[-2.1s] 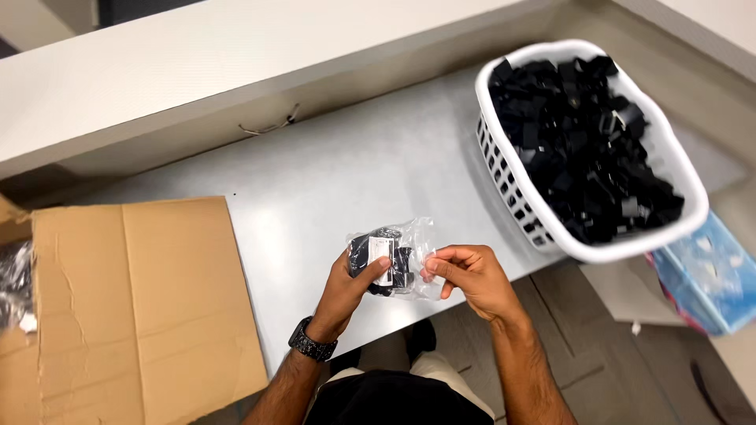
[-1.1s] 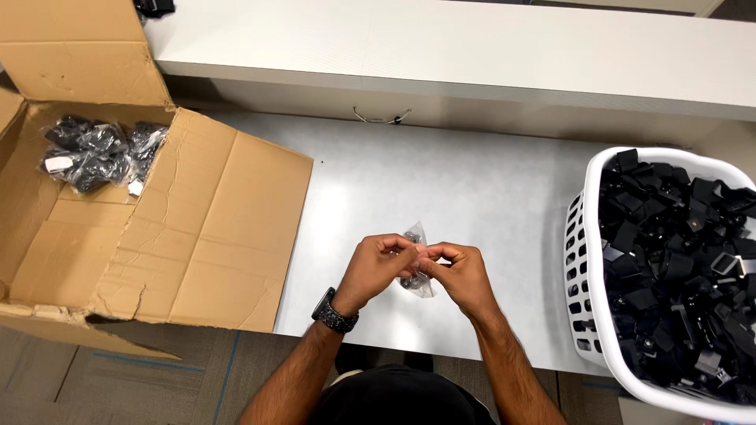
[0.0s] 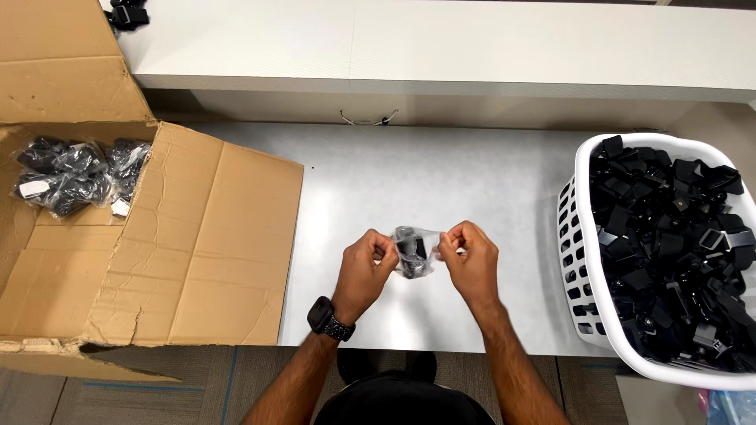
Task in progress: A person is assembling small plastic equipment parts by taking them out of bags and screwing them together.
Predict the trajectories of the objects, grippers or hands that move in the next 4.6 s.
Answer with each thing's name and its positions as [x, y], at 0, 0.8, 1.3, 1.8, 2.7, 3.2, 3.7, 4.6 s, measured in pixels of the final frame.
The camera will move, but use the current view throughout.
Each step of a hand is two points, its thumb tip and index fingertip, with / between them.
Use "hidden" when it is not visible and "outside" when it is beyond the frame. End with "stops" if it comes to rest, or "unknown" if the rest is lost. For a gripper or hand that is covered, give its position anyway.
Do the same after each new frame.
clear plastic bag: [415, 251] [424, 261] [408, 265] [404, 278] [387, 273] [384, 274] [381, 279] [385, 264]
black folded strap mount: [411, 250] [406, 265] [401, 268] [400, 281] [386, 279] [382, 281] [385, 282] [394, 267]
small packet with white label: hidden [407, 264] [412, 268] [411, 282] [428, 267] [425, 251] stops
left hand: [392, 246]/[388, 253] [387, 255]/[401, 254] [385, 265]/[388, 268] [387, 271]/[384, 273] [366, 281]/[364, 281] [372, 274]/[365, 278] [371, 282]/[368, 286] [371, 262]/[364, 266]
right hand: [440, 237]/[445, 245] [450, 252]/[459, 247] [422, 264]/[416, 259] [407, 284]/[407, 281] [430, 269]/[431, 272] [436, 262]/[440, 258] [389, 291]/[390, 271] [402, 269]/[407, 265]

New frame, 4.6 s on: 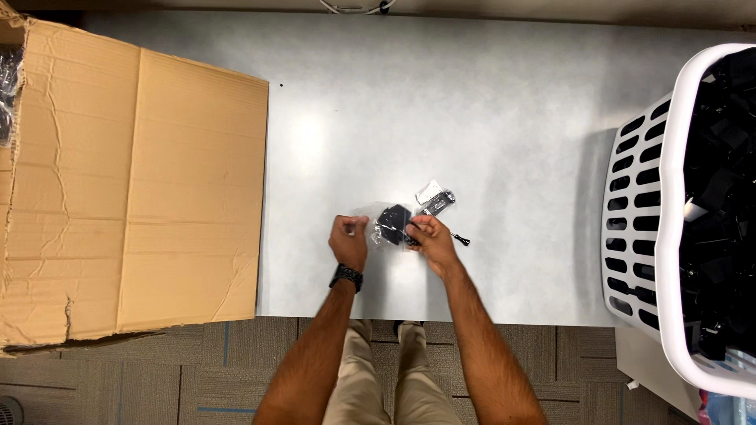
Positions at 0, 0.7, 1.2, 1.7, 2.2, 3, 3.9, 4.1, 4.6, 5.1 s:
clear plastic bag: [384, 226] [331, 270] stops
black folded strap mount: [396, 224] [414, 256] [390, 273] [359, 286] [322, 296] [382, 332] [385, 364] [385, 384] [390, 408] [389, 417]
small black mount adapter: hidden [449, 266] [501, 299] [503, 305] [460, 285] [501, 374] [502, 379] [490, 357] [491, 372] [479, 394]
left hand: [367, 217]/[357, 222] [423, 290]/[415, 224] [411, 284]/[398, 281] [364, 294]/[364, 278] [337, 306]/[338, 292] [402, 350]/[385, 296] [434, 380]/[392, 335] [441, 396]/[413, 342] outside/[434, 378] outside/[424, 366]
right hand: [405, 228]/[412, 220] [438, 246]/[434, 235] [510, 261]/[475, 264] [514, 323]/[510, 249] [489, 295]/[465, 266] [494, 385]/[520, 348] [502, 399]/[492, 346] [488, 383]/[483, 328] [478, 399]/[485, 340] [457, 408]/[476, 382]

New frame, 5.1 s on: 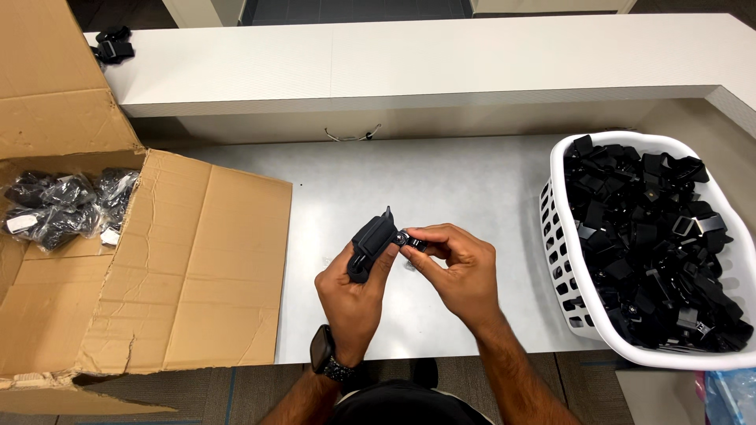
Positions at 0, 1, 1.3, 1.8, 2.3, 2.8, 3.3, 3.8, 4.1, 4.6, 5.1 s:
black folded strap mount: [372, 244] [395, 247] [393, 241] [393, 248] [370, 225] [366, 226] [374, 229] [388, 239] [389, 236] [373, 219] [370, 216]
small black mount adapter: [410, 241] [392, 208] [390, 202] [389, 216] [408, 226] [410, 227] [401, 212] [384, 198] [385, 196] [407, 210] [400, 205]
left hand: [393, 247]/[385, 227] [376, 224]/[390, 224] [379, 223]/[408, 235] [385, 220]/[401, 230] [390, 226]/[365, 202] [396, 234]/[376, 208] [388, 213]/[385, 210] [379, 208]/[394, 217] [380, 208]/[394, 215] [391, 214]/[377, 202] [389, 208]/[374, 195]
right hand: [403, 252]/[407, 234] [396, 227]/[399, 205] [409, 213]/[402, 203] [393, 232]/[397, 205] [398, 242]/[401, 211] [403, 236]/[397, 215] [394, 228]/[398, 194] [395, 227]/[396, 194] [395, 222]/[393, 195] [402, 216]/[400, 199] [398, 219]/[393, 198]

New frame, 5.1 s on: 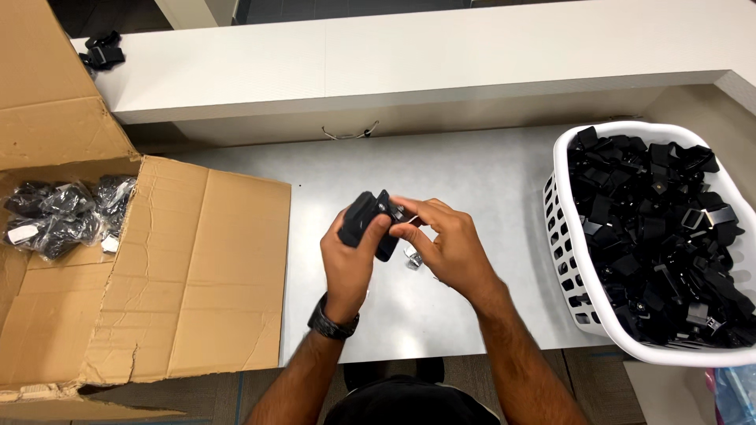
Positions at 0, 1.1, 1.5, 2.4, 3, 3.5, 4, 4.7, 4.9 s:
black folded strap mount: [369, 224] [377, 243] [373, 244] [381, 229] [380, 225] [386, 227] [384, 231] [387, 241] [389, 242]
black thumb screw: hidden [440, 292] [428, 243] [417, 229] [423, 225] [423, 215] [419, 219] [421, 227] [422, 227]
small black mount adapter: [398, 213] [365, 214] [364, 213] [386, 201] [400, 199] [395, 200] [391, 203] [393, 211] [395, 212]
left hand: [387, 216]/[371, 202] [366, 225]/[378, 229] [363, 223]/[373, 226] [376, 213]/[370, 204] [390, 217]/[369, 198] [391, 216]/[381, 195] [384, 218]/[379, 200] [387, 230]/[380, 209] [390, 232]/[383, 210]
right hand: [396, 228]/[391, 206] [449, 295]/[448, 288] [433, 259]/[436, 251] [420, 243]/[420, 230] [424, 230]/[418, 218] [427, 218]/[421, 204] [424, 225]/[426, 211] [417, 246]/[431, 214] [424, 238]/[424, 230]

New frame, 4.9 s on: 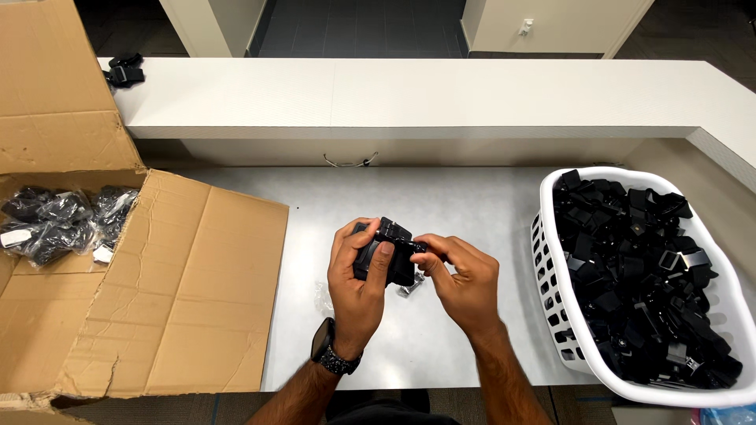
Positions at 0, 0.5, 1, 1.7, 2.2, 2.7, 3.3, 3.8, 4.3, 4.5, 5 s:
black folded strap mount: [384, 255] [386, 260] [387, 258] [387, 259] [385, 258] [379, 255] [380, 254] [378, 251] [374, 254] [375, 253] [369, 250]
black thumb screw: [415, 246] [418, 254] [418, 252] [420, 255] [417, 252] [412, 245] [410, 244] [408, 244] [393, 237] stops
small black mount adapter: [391, 228] [397, 235] [400, 234] [402, 237] [396, 234] [387, 228] [387, 227] [386, 226] [382, 229] [378, 227] [371, 221]
left hand: [385, 246]/[380, 225] [394, 254]/[390, 234] [394, 250]/[389, 229] [396, 250]/[391, 229] [393, 247]/[387, 231] [384, 242]/[378, 225] [384, 240]/[377, 223] [382, 240]/[375, 219] [377, 239]/[371, 217] [375, 240]/[367, 217] [368, 235]/[360, 218]
right hand: [417, 254]/[416, 247] [429, 232]/[437, 280] [425, 239]/[432, 275] [429, 231]/[435, 273] [428, 240]/[421, 283] [413, 248]/[416, 241] [417, 243]/[411, 252] [406, 248]/[406, 239] [400, 237]/[404, 262] [391, 238]/[409, 249] [400, 249]/[401, 230]

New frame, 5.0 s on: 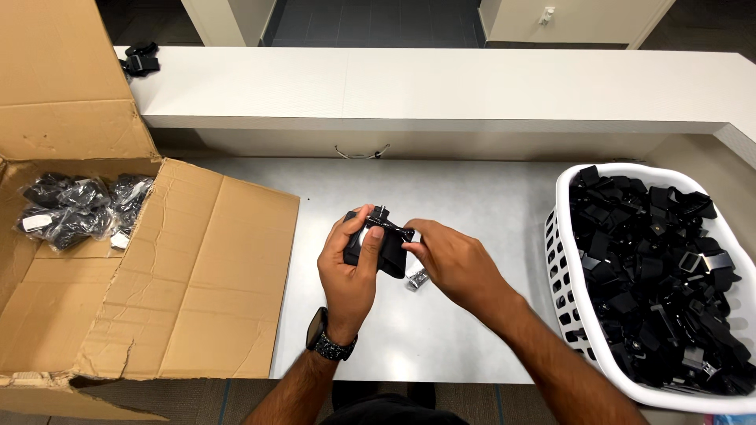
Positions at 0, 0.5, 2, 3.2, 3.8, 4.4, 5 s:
black thumb screw: [404, 234] [412, 240] [410, 244] [409, 242] [411, 245] [411, 247] [406, 251]
left hand: [375, 230]/[367, 213] [384, 235]/[376, 212] [389, 239]/[377, 226] [384, 237]/[377, 228] [386, 240]/[379, 230] [384, 240]/[377, 229] [380, 244]/[371, 234]
right hand: [408, 245]/[409, 225] [420, 221]/[409, 271] [418, 237]/[415, 251] [409, 246]/[407, 244] [400, 257]/[411, 247] [406, 252]/[408, 246] [398, 255]/[401, 255]

